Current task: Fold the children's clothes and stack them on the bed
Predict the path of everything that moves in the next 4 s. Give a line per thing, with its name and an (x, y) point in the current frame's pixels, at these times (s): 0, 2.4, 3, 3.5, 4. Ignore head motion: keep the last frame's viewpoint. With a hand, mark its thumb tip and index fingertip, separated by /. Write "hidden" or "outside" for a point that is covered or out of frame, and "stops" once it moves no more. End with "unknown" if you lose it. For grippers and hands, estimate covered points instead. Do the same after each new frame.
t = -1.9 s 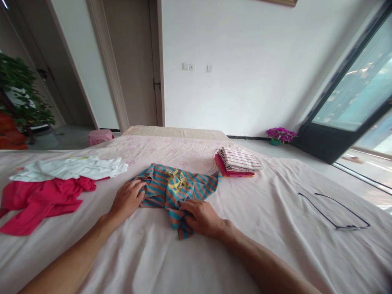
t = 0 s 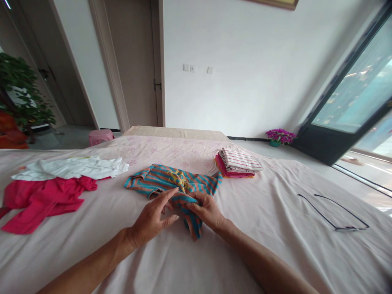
teal and orange striped T-shirt: (176, 185) (158, 176) (172, 151) (170, 169) (169, 184)
left hand: (175, 214)/(177, 190) (119, 132)/(118, 135) (129, 154)/(131, 151) (114, 182)/(118, 178) (119, 189)/(122, 193)
right hand: (186, 203)/(183, 203) (202, 154)/(204, 156) (210, 158)/(204, 158) (212, 184)/(206, 187) (209, 185)/(202, 186)

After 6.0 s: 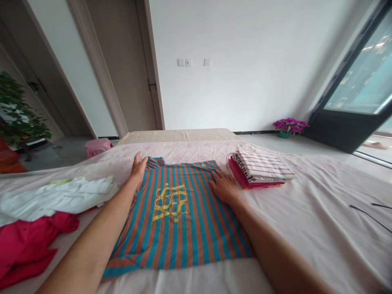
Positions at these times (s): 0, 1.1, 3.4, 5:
teal and orange striped T-shirt: (176, 209) (175, 208) (168, 184) (171, 133)
left hand: (148, 161)/(143, 151) (142, 192)/(142, 181) (120, 166)/(117, 156) (86, 119)/(82, 119)
right hand: (211, 181)/(212, 173) (212, 181)/(212, 176) (222, 164)/(220, 157) (241, 119)/(233, 113)

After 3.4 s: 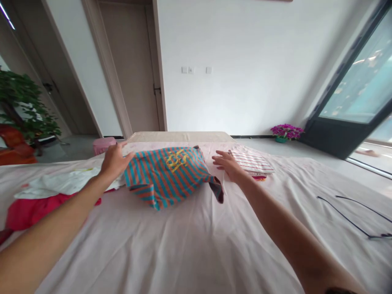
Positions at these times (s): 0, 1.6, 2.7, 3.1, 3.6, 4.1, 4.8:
teal and orange striped T-shirt: (171, 173) (176, 133) (169, 194) (171, 193) stops
left hand: (137, 155)/(134, 148) (122, 121)/(118, 120) (141, 198)/(142, 198) (150, 176)/(147, 171) (142, 175)/(141, 171) (128, 177)/(127, 178) (151, 190)/(150, 181)
right hand: (214, 158)/(213, 153) (227, 124)/(222, 120) (217, 184)/(216, 184) (201, 164)/(207, 165) (208, 164)/(210, 165) (209, 171)/(213, 169) (216, 181)/(215, 173)

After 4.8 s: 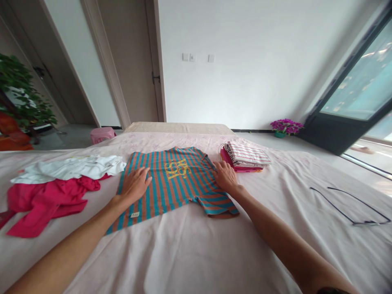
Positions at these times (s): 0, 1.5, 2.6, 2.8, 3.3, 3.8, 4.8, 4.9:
teal and orange striped T-shirt: (171, 180) (166, 187) (165, 173) (165, 172) (167, 175) (171, 195) (172, 191) (171, 190)
left hand: (150, 178)/(149, 169) (119, 219)/(120, 224) (120, 178)/(121, 176) (123, 184)/(123, 178) (117, 199)/(124, 200) (147, 185)/(148, 183) (140, 160)/(138, 157) (148, 163)/(148, 159)
right hand: (214, 171)/(214, 163) (232, 219)/(225, 218) (206, 153)/(204, 156) (208, 159)/(206, 157) (220, 183)/(215, 186) (210, 166)/(210, 168) (205, 152)/(206, 149) (201, 155)/(202, 151)

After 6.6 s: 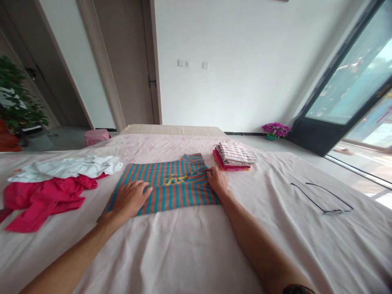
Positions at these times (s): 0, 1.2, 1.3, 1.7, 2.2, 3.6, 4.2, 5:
teal and orange striped T-shirt: (167, 185) (159, 188) (159, 188) (160, 185) (164, 184) (165, 190) (164, 191) (161, 194)
left hand: (152, 188)/(151, 185) (187, 169)/(188, 169) (186, 168)/(188, 168) (190, 172)/(190, 167) (158, 188)/(159, 178) (134, 165)/(138, 160) (119, 180)/(122, 179) (112, 200)/(117, 198)
right hand: (210, 171)/(210, 171) (209, 169)/(210, 171) (209, 169)/(210, 171) (210, 171)/(211, 174) (191, 180)/(191, 171) (198, 156)/(199, 152) (212, 167)/(209, 168) (217, 197)/(206, 196)

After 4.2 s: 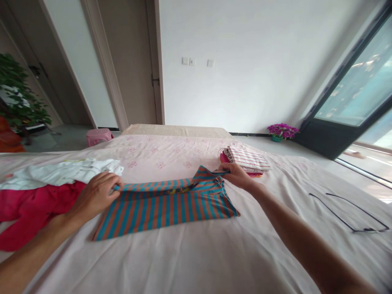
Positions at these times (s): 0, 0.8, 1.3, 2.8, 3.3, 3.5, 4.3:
left hand: (117, 189)/(121, 188) (109, 213)/(115, 211) (112, 205)/(123, 207) (201, 203)/(203, 203) (194, 200)/(198, 195) (194, 200)/(198, 195) (209, 224)/(209, 203)
right hand: (222, 176)/(218, 176) (229, 212)/(216, 210) (230, 198)/(218, 195) (223, 190)/(219, 196) (236, 221)/(217, 199) (232, 219)/(215, 201) (207, 201)/(202, 187)

